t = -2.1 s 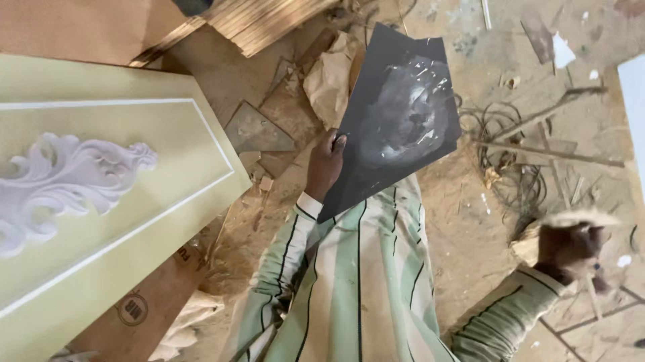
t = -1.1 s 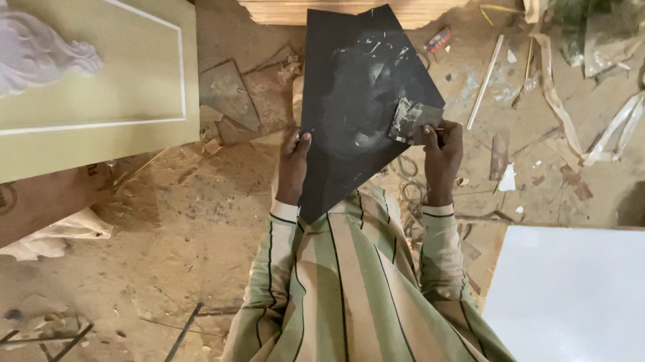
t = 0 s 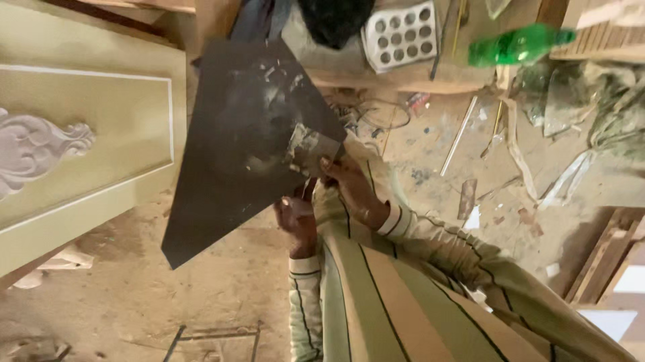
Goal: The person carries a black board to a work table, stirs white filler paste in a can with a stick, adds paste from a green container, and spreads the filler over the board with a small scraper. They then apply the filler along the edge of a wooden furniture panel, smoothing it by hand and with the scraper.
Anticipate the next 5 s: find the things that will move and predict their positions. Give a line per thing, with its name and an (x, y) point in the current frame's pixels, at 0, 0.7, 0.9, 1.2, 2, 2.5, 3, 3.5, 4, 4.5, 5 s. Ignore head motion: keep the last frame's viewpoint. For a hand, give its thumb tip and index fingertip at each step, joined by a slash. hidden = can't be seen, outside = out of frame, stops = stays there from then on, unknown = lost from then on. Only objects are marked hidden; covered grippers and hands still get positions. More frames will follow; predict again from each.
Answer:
black board: (247, 141) (268, 106) (262, 110) (254, 107) (244, 185) (242, 175) (216, 242) (242, 360) outside outside outside
small metal scraper: (313, 150) (331, 110) (332, 114) (321, 135) (310, 190) (303, 173) (265, 217) (257, 328) outside outside outside
can of filler paste: hidden hidden hidden hidden outside outside (297, 54) (195, 227) (142, 335) outside outside
white lid with blue writing: hidden hidden hidden hidden outside outside (299, 43) (187, 230) (132, 341) outside outside
yellow stirring stick: hidden hidden hidden hidden outside outside (287, 35) (140, 245) outside outside hidden
left hand: (277, 201)/(267, 180) (312, 154)/(306, 142) (306, 156)/(301, 147) (295, 169)/(287, 160) (296, 222)/(285, 215) (296, 207)/(295, 206) (270, 243)/(274, 242) (278, 333)/(272, 333) outside outside outside
right hand: (323, 160)/(321, 164) (351, 112)/(349, 114) (356, 110)/(354, 114) (426, 27)/(426, 24) outside (344, 45)/outside (290, 86)/(281, 21) (201, 233)/(153, 207) (158, 330)/(107, 339) outside outside

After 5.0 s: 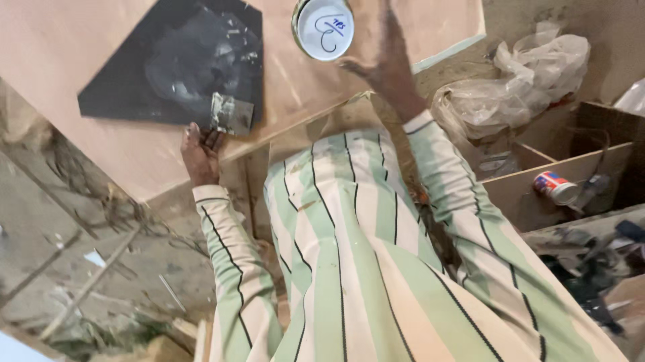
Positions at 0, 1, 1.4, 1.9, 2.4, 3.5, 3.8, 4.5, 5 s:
black board: (186, 65) (194, 79) stops
white lid with blue writing: (326, 27) (326, 27) (326, 27) (326, 27) (326, 27) (381, 29) (398, 34) (369, 37) (369, 37)
yellow stirring stick: hidden hidden hidden hidden hidden outside outside (343, 19) (365, 55)
left hand: (189, 110)/(195, 111) (260, 162)/(266, 160) (230, 166)/(239, 166) (201, 171)/(213, 171) (173, 170)/(184, 167) (202, 131)/(190, 124) (259, 129)/(233, 105) (343, 65)/outside (344, 64)/outside
right hand: (332, 61)/outside (368, 127)/(365, 99) (369, 125)/(374, 112) (374, 88)/(390, 81) (384, 115)/(391, 118) (369, 59)/(408, 3) (388, 36)/outside (346, 17)/(345, 8) (381, 67)/(373, 56)

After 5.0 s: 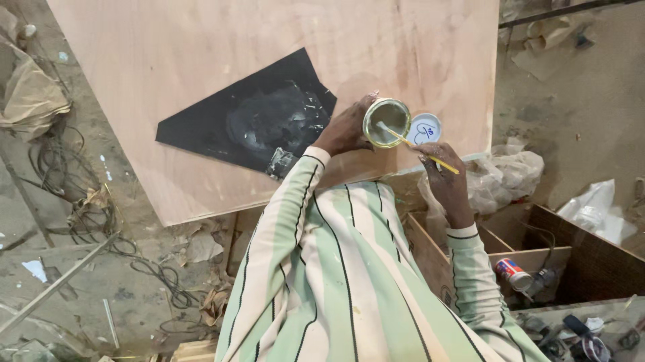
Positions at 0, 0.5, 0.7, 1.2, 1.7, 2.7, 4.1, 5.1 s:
can of filler paste: (385, 123) (357, 149) (277, 173) (193, 193) (220, 167) (226, 155) (231, 147) (231, 150)
yellow stirring stick: (417, 148) (396, 180) (324, 202) (248, 207) (258, 196) (252, 181) (288, 171) (282, 169)
left hand: (388, 144)/(389, 84) (349, 184)/(340, 125) (294, 207)/(269, 146) (197, 229)/(184, 166) (201, 206)/(221, 136) (211, 191)/(218, 118) (221, 179)/(213, 113) (224, 188)/(206, 122)
right hand: (422, 157)/(418, 148) (405, 184)/(395, 181) (336, 207)/(329, 210) (279, 227)/(258, 207) (281, 216)/(265, 193) (270, 210)/(261, 184) (306, 209)/(301, 188) (299, 198)/(297, 188)

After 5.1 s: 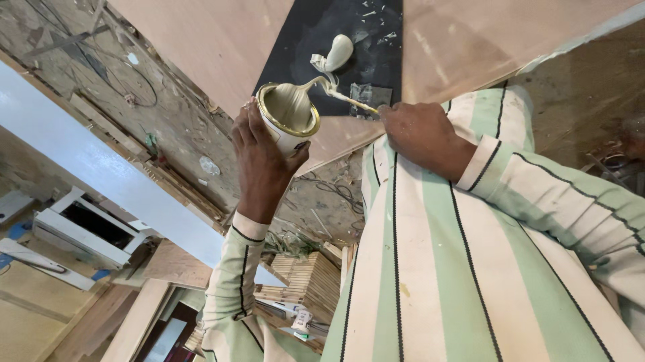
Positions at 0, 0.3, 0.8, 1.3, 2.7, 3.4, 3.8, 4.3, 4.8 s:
can of filler paste: (288, 117) (291, 119) (295, 114) (322, 131) (334, 63) (336, 79) (350, 101) (342, 114) (348, 88)
yellow stirring stick: (361, 105) (344, 116) (332, 103) (362, 77) (349, 96) (351, 105) (367, 122) (380, 118) (363, 121)
left hand: (307, 148)/(253, 101) (307, 152)/(258, 100) (324, 145)/(273, 102) (357, 133)/(289, 146) (370, 83)/(294, 69) (381, 89)/(302, 93) (384, 119)/(317, 116) (376, 125)/(313, 120) (379, 107)/(310, 98)
right hand: (396, 129)/(391, 117) (376, 135)/(372, 125) (356, 121)/(349, 111) (396, 97)/(387, 83) (378, 115)/(371, 102) (413, 101)/(366, 89) (426, 126)/(395, 106) (428, 124)/(426, 114) (415, 132)/(404, 113)

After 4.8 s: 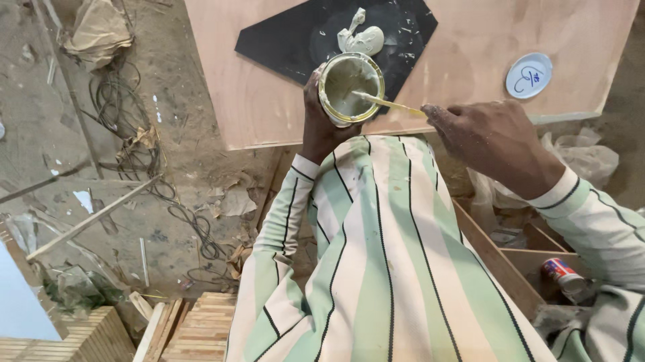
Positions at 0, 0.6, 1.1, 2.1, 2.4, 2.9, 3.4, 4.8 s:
can of filler paste: (351, 88) (451, 62) (467, 56) (464, 62) (453, 81) (310, 159) (249, 316) outside
white lid with blue writing: (528, 75) (528, 75) (528, 75) (514, 91) (461, 87) (312, 150) (248, 312) outside
yellow stirring stick: (395, 105) (521, 86) (524, 61) (542, 32) (561, 42) (330, 125) (198, 313) outside
left hand: (361, 120)/(316, 76) (450, 98)/(417, 39) (478, 77)/(453, 23) (472, 85)/(439, 44) (459, 107)/(422, 67) (339, 169)/(288, 165) (251, 300)/(254, 329) outside
right hand: (443, 127)/(436, 111) (554, 122)/(557, 110) (549, 76)/(548, 63) (494, 115)/(532, 65) (468, 114)/(474, 58) (313, 243)/(271, 202) (234, 295)/(215, 302) outside

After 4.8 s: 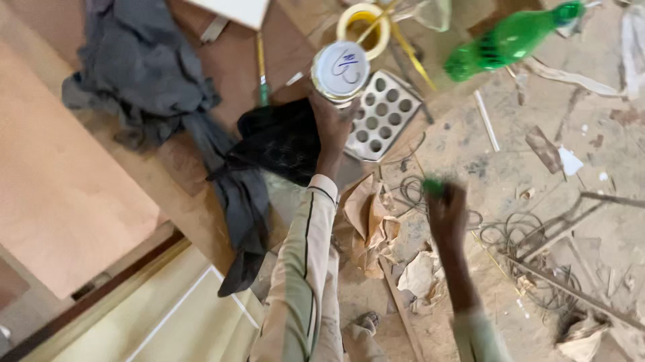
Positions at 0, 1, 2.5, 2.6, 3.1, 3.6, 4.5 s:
small green container: (433, 188) outside outside outside outside outside outside
round blue cap: (431, 179) outside outside stops
left hand: (353, 88)/(298, 58) outside outside outside outside outside outside
right hand: (430, 188)/(442, 184) outside outside outside outside outside outside

